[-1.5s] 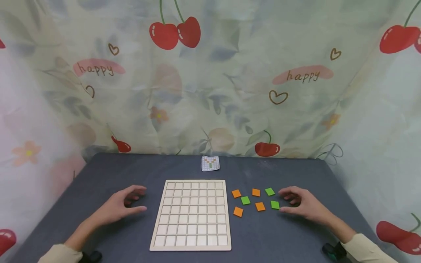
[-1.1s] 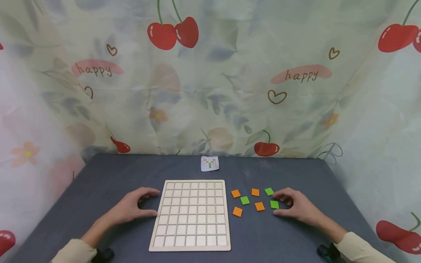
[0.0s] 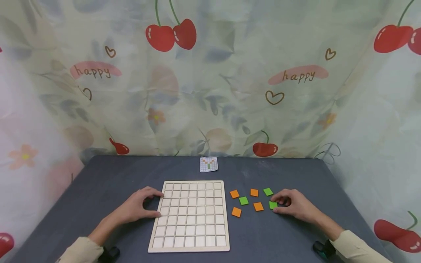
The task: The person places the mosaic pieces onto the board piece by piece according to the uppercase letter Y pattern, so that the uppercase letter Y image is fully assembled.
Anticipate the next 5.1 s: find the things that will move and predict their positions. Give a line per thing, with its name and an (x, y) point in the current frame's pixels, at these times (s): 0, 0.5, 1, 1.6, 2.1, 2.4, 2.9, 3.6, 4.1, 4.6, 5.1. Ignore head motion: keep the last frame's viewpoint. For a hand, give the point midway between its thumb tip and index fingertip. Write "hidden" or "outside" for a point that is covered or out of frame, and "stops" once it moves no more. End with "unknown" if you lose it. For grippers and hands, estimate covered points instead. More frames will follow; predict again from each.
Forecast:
green square mosaic tile: (273, 205) (273, 204) (275, 199) (266, 200) (257, 204) (250, 208) (236, 215) (217, 224) (208, 225) (201, 226) (196, 227)
right hand: (270, 202) (269, 201) (271, 197) (264, 198) (255, 202) (248, 205) (236, 213) (217, 221) (207, 222) (201, 224) (196, 225)

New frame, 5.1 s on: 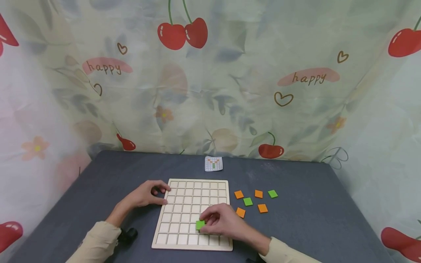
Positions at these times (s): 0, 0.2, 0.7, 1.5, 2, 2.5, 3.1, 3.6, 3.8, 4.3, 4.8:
right hand: (200, 223) (197, 224) (196, 224) (192, 225) (192, 225) (193, 225) (199, 224) (218, 220) (227, 219) (246, 211) (252, 201)

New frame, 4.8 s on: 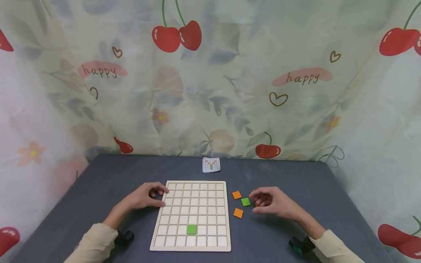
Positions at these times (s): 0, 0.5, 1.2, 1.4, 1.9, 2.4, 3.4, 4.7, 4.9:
green square mosaic tile: (245, 202) (245, 202) (245, 202) (245, 202) (245, 202) (245, 201) (245, 197) (228, 197) (224, 198)
right hand: (250, 201) (247, 199) (244, 198) (244, 198) (243, 199) (243, 200) (244, 196) (227, 194) (223, 196)

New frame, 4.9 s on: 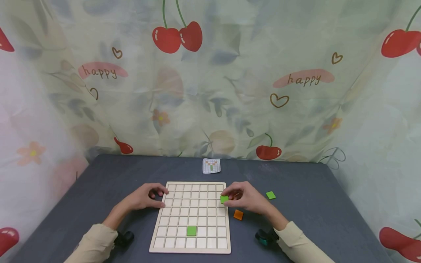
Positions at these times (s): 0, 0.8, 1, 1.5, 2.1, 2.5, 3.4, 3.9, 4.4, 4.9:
green square mosaic tile: (224, 199) (213, 208) (208, 210) (199, 214) (193, 217) stops
right hand: (223, 198) (211, 206) (207, 207) (198, 211) (192, 215) (191, 217) (191, 218) (190, 218) (191, 217) (193, 213)

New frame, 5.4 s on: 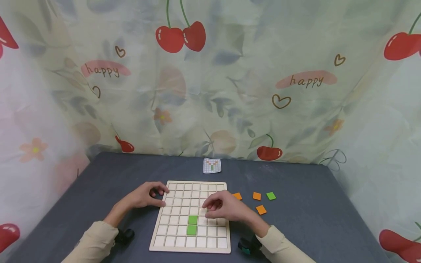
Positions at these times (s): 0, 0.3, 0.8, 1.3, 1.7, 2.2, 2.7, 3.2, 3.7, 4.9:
right hand: (205, 209) (218, 205) (240, 202) (257, 198) (265, 195) (267, 193) (269, 193) (268, 194) (268, 194) (267, 190)

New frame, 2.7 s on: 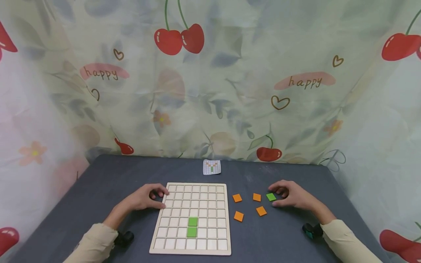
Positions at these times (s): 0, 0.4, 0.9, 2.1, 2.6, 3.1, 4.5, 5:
green square mosaic tile: (271, 197) (271, 197) (271, 198) (271, 193) (262, 192) (249, 199) (221, 208) (212, 210)
right hand: (269, 194) (268, 195) (268, 196) (267, 191) (259, 191) (246, 198) (221, 205) (211, 207)

